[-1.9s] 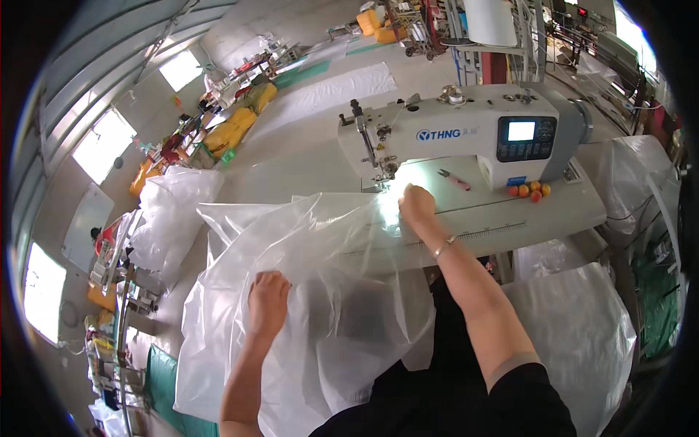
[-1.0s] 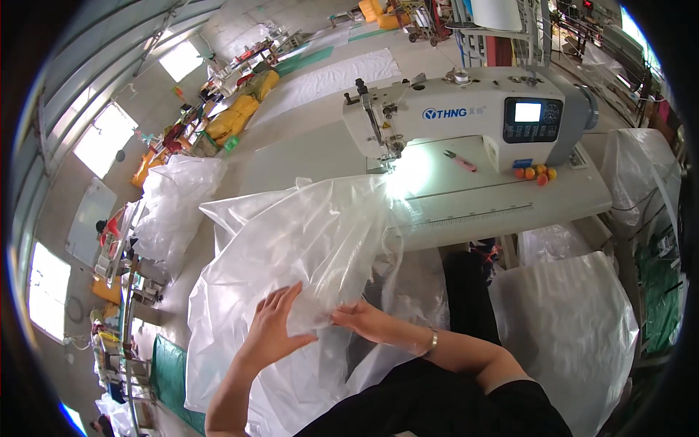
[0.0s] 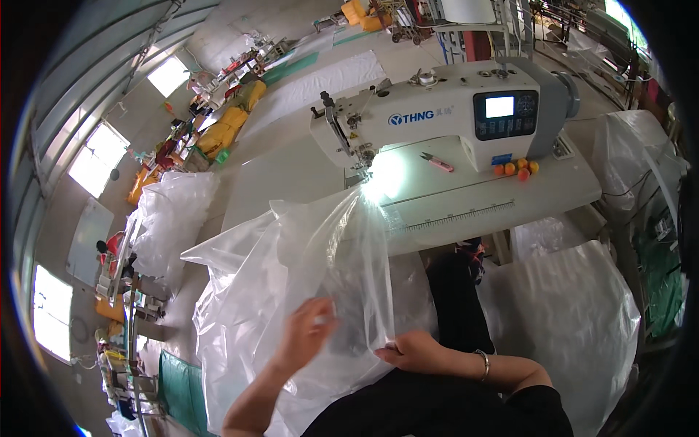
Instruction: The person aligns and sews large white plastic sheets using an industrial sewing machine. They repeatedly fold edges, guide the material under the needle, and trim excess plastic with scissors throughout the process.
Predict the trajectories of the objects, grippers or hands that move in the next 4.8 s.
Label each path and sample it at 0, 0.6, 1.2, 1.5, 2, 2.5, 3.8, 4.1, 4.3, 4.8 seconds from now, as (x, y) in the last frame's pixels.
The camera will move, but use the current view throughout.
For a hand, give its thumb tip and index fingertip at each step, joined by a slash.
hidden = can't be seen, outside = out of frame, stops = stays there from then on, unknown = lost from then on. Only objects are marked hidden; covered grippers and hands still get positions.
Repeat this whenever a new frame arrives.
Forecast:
left hand: (337, 320)/(335, 299) (397, 321)/(399, 310) (368, 213)/(367, 202) (363, 209)/(362, 198) (367, 206)/(366, 197) (372, 207)/(370, 197) (366, 201)/(364, 186) (368, 205)/(368, 194) stops
right hand: (377, 356)/(397, 356) (393, 272)/(385, 289) (385, 288)/(389, 297) (378, 217)/(389, 231) (378, 182)/(386, 186) (383, 184)/(387, 183) (374, 182)/(376, 183) (378, 189)/(380, 188) (381, 189)/(383, 190) (383, 191)/(391, 192)

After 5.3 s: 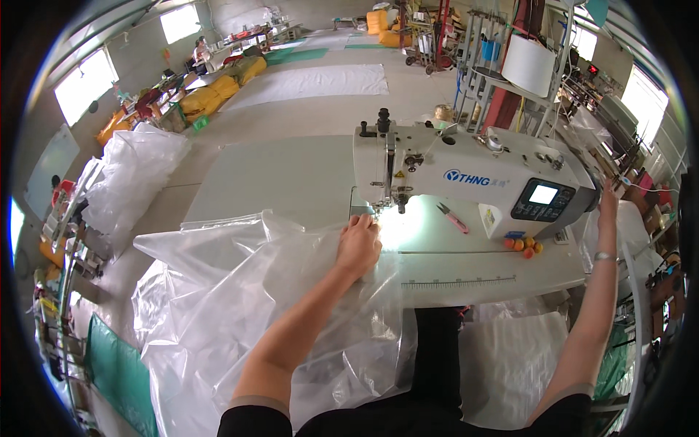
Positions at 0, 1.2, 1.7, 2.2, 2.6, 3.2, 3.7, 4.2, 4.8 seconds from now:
large translucent white plastic sheet: (271, 311) (270, 313) (268, 316) (270, 315) (270, 317) (269, 317) (269, 315) (272, 312) (281, 325)
left hand: (379, 240)/(381, 229) (372, 244)/(375, 236) (372, 240)/(377, 227) (373, 240)/(376, 227) (374, 238)/(377, 230) (369, 233)/(377, 225) (366, 237)/(376, 227) (367, 235)/(374, 227) (364, 314)/(369, 280)
right hand: (608, 181)/(608, 184) (386, 223)/(390, 225) (384, 231)/(384, 225) (386, 224)/(391, 234) (379, 227)/(387, 225) (382, 234)/(380, 231) (384, 240)/(382, 235) (378, 245)/(378, 244) (409, 279)/(414, 266)

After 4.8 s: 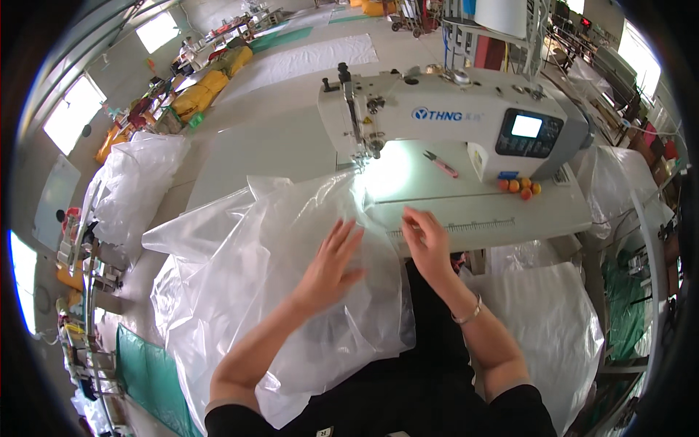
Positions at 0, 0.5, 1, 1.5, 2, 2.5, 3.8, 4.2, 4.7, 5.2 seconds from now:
large translucent white plastic sheet: (278, 286) (277, 308) (273, 314) (269, 313) (259, 313) (256, 299) (259, 289) (265, 286) (267, 293) (273, 276)
left hand: (360, 269)/(360, 233) (366, 351)/(364, 331) (383, 329)/(379, 322) (375, 335)/(373, 331) (368, 333)/(360, 338) (383, 342)/(374, 343) (367, 333)/(357, 337) (385, 317)/(378, 323) (372, 252)/(378, 238) (356, 226)/(362, 211)
right hand: (401, 228)/(404, 215) (386, 335)/(382, 326) (389, 341)/(385, 334) (384, 352)/(381, 334) (374, 267)/(359, 268) (390, 223)/(392, 231) (368, 196)/(372, 194) (383, 208)/(383, 206) (379, 276)/(382, 246) (367, 253)/(367, 234)

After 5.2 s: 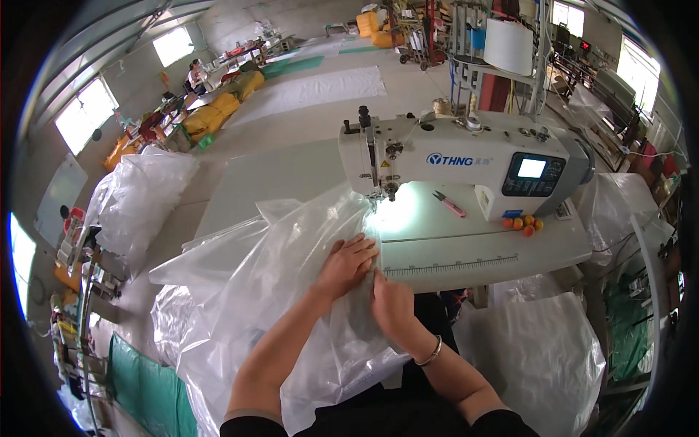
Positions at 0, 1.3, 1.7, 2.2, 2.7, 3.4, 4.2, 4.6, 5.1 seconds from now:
large translucent white plastic sheet: (284, 306) (267, 303) (243, 307) (259, 321) (286, 319) (280, 336) (272, 318) (268, 314) (265, 292)
left hand: (367, 262)/(374, 248) (289, 385)/(271, 365) (223, 376)/(207, 360) (187, 355)/(190, 331) (326, 372)/(327, 353) (367, 405)/(371, 391) (382, 405)/(386, 401) (379, 408)/(385, 402) (369, 377)/(373, 371)
right hand: (377, 289)/(377, 270) (414, 321)/(418, 301) (333, 272)/(328, 253) (331, 426)/(318, 420) (372, 425)/(374, 418) (391, 402)/(398, 398) (337, 348)/(338, 348) (388, 269)/(394, 270) (379, 285)/(384, 271)

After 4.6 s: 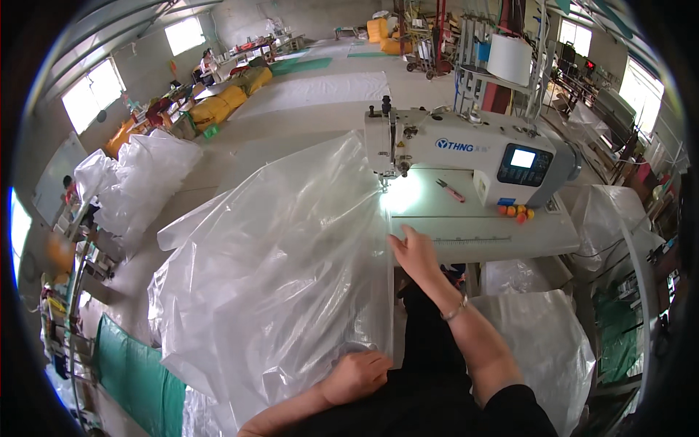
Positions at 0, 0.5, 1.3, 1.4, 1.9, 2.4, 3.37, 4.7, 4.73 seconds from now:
large translucent white plastic sheet: (282, 275) (278, 257) (282, 250) (282, 250) (284, 244) (275, 245) (274, 262) (286, 261) (289, 261)
left hand: (385, 372)/(391, 365) (375, 342)/(379, 336) (394, 274)/(396, 270) (391, 276)/(395, 272) (385, 241)/(390, 233) (380, 206)/(383, 196) (227, 346)/(237, 332) (251, 338)/(250, 337) (259, 338)/(258, 335)
right hand: (395, 243)/(400, 245) (386, 259)/(391, 246) (389, 217)/(392, 215) (391, 237)/(393, 234) (390, 256)/(391, 252) (383, 222)/(389, 213) (360, 269)/(333, 271) (391, 297)/(393, 298) (394, 300)/(397, 301)

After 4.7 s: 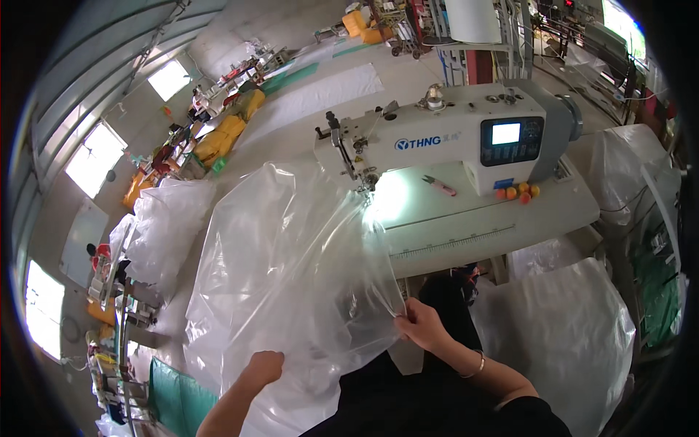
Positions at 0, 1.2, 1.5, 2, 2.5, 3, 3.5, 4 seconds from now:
large translucent white plastic sheet: (289, 292) (288, 289) (286, 290) (283, 282) (276, 270) stops
left hand: (280, 362)/(280, 359) (403, 287)/(401, 267) (395, 280)/(399, 268) (378, 262)/(383, 248) (366, 231)/(373, 222) (364, 215)/(368, 209) (336, 204)/(338, 203) (277, 206)/(283, 189)
right hand: (392, 316)/(395, 317) (385, 221)/(393, 221) (393, 235)/(396, 234) (386, 267)/(387, 258) (375, 242)/(378, 232) (373, 233)/(378, 218) (392, 215)/(387, 208) (385, 222)/(378, 215)

